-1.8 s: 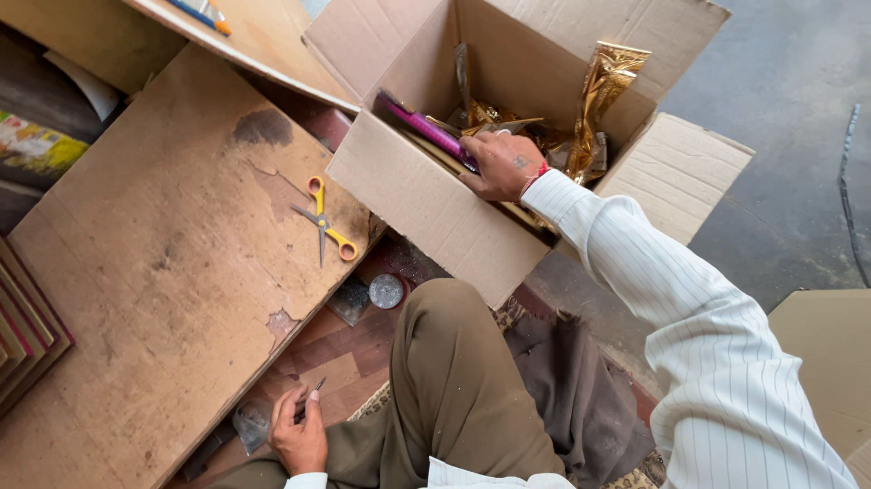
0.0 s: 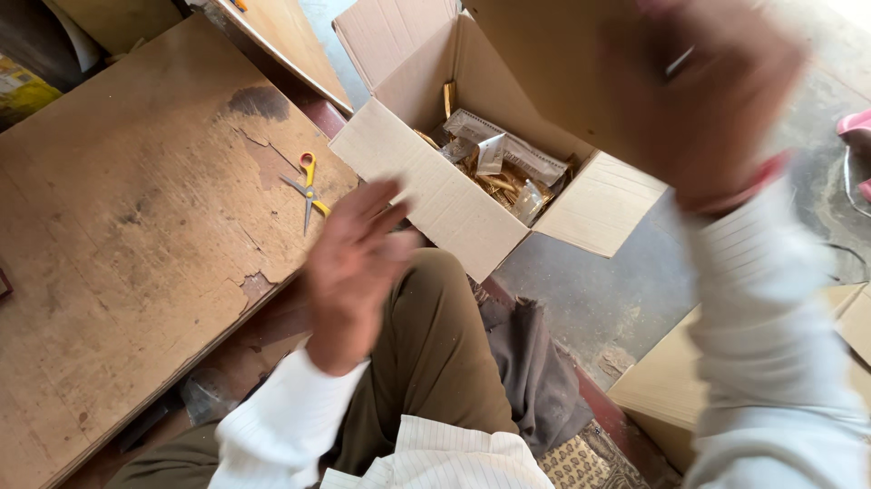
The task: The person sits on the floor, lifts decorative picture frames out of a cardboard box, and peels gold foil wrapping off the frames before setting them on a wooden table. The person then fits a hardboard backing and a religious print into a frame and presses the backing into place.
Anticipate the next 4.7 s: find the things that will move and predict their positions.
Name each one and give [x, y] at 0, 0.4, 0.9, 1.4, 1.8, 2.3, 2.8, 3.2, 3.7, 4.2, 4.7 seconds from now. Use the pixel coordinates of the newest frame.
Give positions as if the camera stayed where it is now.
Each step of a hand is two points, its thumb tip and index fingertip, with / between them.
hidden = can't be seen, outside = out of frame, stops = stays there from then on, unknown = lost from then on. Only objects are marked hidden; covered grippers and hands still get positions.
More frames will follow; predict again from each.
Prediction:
purple and gold picture frame with black back: [599, 68] [293, 165] [353, 292] [299, 288] [177, 238] [154, 236] [110, 237] [119, 238] [130, 241] outside outside
brown hardboard backing: [572, 61] [313, 141] [361, 309] [310, 275] [196, 229] [173, 225] [112, 232] [117, 232] [147, 226] outside outside
gold foil wrapping strip: hidden [148, 62] [295, 134] [409, 37] [483, 141] stops
gold foil wrapping strip: hidden [452, 236] [373, 446] [393, 392] [363, 301] [346, 308] [532, 182] [517, 174] [495, 167] stops
left hand: [393, 245]/[376, 191] [332, 201]/[321, 207] [311, 327]/[295, 327] [247, 337]/[234, 329] [155, 325]/[138, 322] [143, 336]/[116, 329] [117, 340]/[87, 318] [115, 347]/[85, 324] [141, 325]/[118, 316] [97, 244]/[95, 229] [184, 377]/[169, 370]
right hand: [594, 46]/[603, 45] [351, 279]/[337, 232] [176, 250]/[139, 153] [490, 8]/[485, 10] [470, 135]/[472, 116] [416, 191]/[412, 188] [575, 92]/[569, 86] [509, 121]/[544, 95] [482, 131]/[494, 79] [274, 237]/[252, 189] outside

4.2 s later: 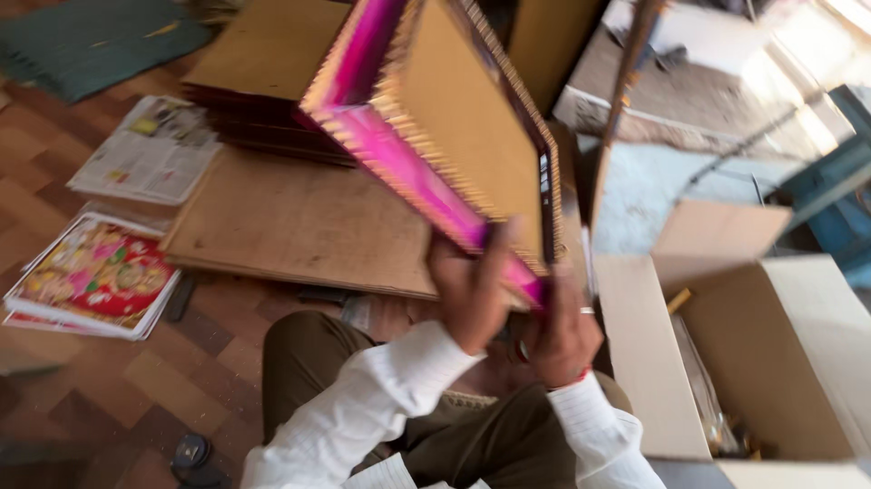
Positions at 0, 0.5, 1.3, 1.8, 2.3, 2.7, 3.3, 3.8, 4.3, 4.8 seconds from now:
purple and gold picture frame with black back: [442, 143] [409, 56] hidden hidden hidden hidden hidden hidden hidden hidden
brown hardboard backing: [470, 129] [407, 49] hidden hidden hidden hidden hidden hidden hidden hidden
open cardboard box: [742, 353] [742, 353] [742, 353] [731, 371] [724, 386] [723, 387] [708, 352] [705, 365] [691, 346] [691, 346]
left hand: [519, 223]/[512, 211] [390, 310]/[386, 298] [351, 326]/[346, 326] [354, 324]/[349, 318] [429, 386]/[432, 373] [424, 409]/[433, 399] unknown
right hand: [534, 291]/[562, 257] [490, 127]/[487, 117] unknown

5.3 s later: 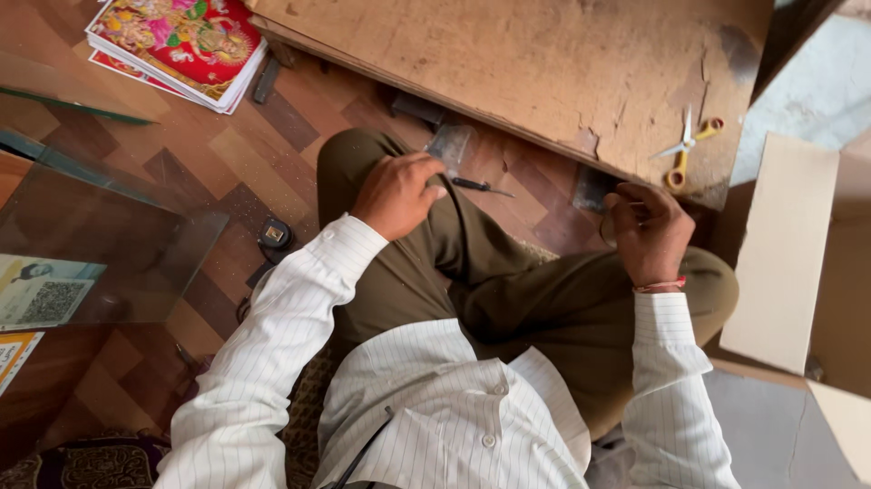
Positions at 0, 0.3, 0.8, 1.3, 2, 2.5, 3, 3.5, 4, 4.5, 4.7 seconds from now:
purple and gold picture frame with black back: hidden hidden outside outside outside [537, 83] [536, 77] [539, 71] [535, 75] [540, 70] [542, 70]
brown hardboard backing: hidden hidden outside outside outside [536, 83] [534, 80] [535, 74] [531, 79] [538, 72] [540, 71]
left hand: [441, 191]/[439, 172] [448, 126]/[444, 97] outside outside [461, 39]/[473, 36] [438, 118]/[438, 117] [431, 106]/[419, 84] [427, 108]/[417, 84] [425, 106]/[414, 90] [434, 102]/[423, 88] [432, 101]/[432, 107]
right hand: [615, 199]/[622, 190] [559, 175]/[564, 163] [528, 166]/[533, 157] [532, 159]/[535, 147] [789, 158]/[749, 121] [616, 177]/[620, 172] [590, 185]/[616, 176] [599, 188]/[603, 184] [595, 188]/[597, 188] [624, 183]/[627, 182] [640, 192]/[632, 187]

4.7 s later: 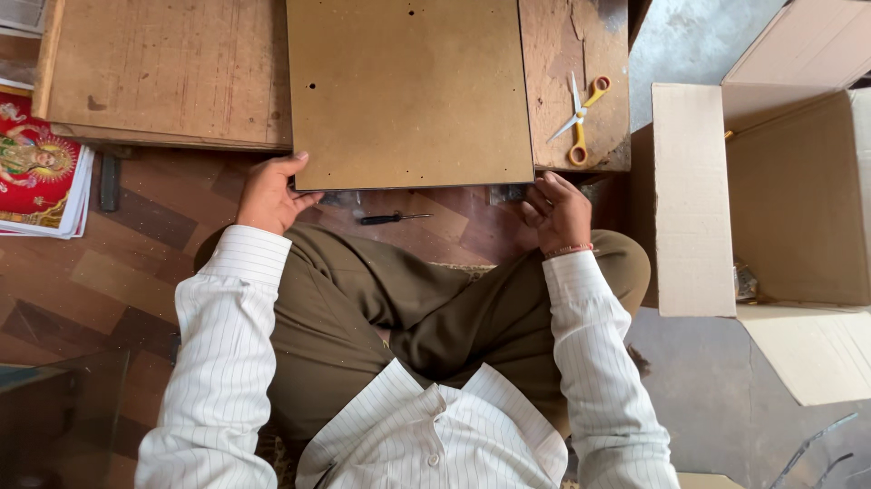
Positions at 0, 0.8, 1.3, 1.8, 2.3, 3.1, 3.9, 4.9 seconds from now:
purple and gold picture frame with black back: [411, 84] [400, 91] [392, 83] [413, 86] [429, 77] [429, 83] stops
brown hardboard backing: [411, 82] [397, 71] [393, 58] outside outside outside hidden hidden
left hand: [307, 149]/[312, 149] [266, 125]/[293, 115] [292, 120]/[314, 109] [320, 133]/[327, 132] [339, 139]/[331, 140] [332, 144]/[322, 121] [228, 210]/[205, 199] outside
right hand: [551, 176]/[542, 171] [529, 171]/[543, 154] [394, 172]/[414, 129] [543, 71]/[541, 55] outside outside [481, 176]/[487, 169] [455, 203]/[462, 191]

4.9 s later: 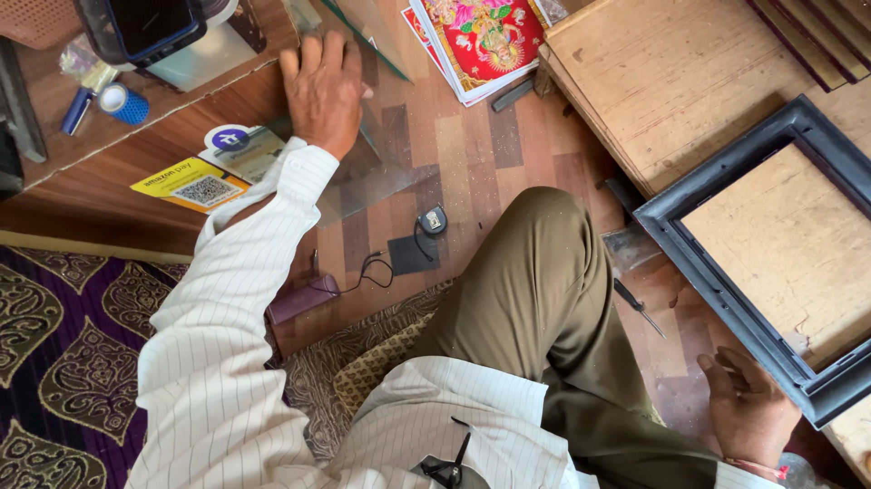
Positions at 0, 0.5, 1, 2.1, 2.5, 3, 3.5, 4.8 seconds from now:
purple and gold picture frame with black back: [778, 258] [778, 258] [778, 258] [778, 258] [778, 258] [778, 258] [771, 257] [758, 251]
clear glass pane: [365, 34] [485, 36] [632, 38] [795, 254] [790, 254] [792, 256] [786, 256] [777, 251]
right hand: [705, 359]/[721, 358] [705, 357]/[722, 355] [761, 352]/[775, 329] [861, 371]/[862, 352] [846, 367]/[846, 350] [842, 366]/[847, 350] [792, 353]/[847, 359] [754, 334]/[826, 341]

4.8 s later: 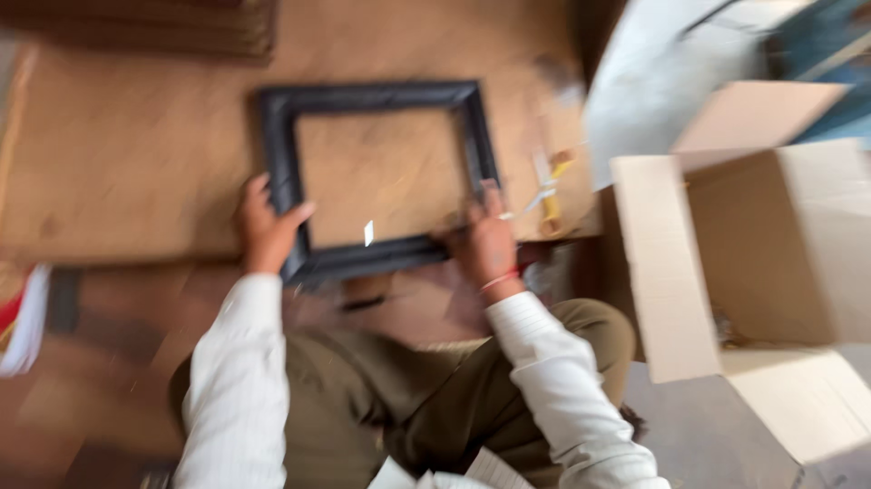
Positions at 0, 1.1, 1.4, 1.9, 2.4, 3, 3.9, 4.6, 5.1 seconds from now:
purple and gold picture frame with black back: [381, 179] [390, 167] [393, 176] [391, 177] [388, 177] [401, 171] [399, 172] stops
clear glass pane: [381, 179] [385, 170] [392, 176] [390, 177] [389, 176] [400, 171] [399, 173] stops
left hand: [320, 200]/[272, 165] [319, 210]/[272, 181] [314, 211]/[274, 186] [317, 213]/[272, 186] [314, 212]/[272, 184] [325, 212]/[281, 177] [322, 211]/[280, 179] [323, 212]/[280, 184] [321, 213]/[283, 188]
right hand: [436, 235]/[461, 198] [403, 148]/[451, 99] [294, 267]/[318, 181] [415, 190]/[456, 137] [312, 247]/[331, 171] [330, 266]/[328, 186] [314, 267]/[322, 191] [396, 164]/[439, 113] [409, 195]/[447, 140]

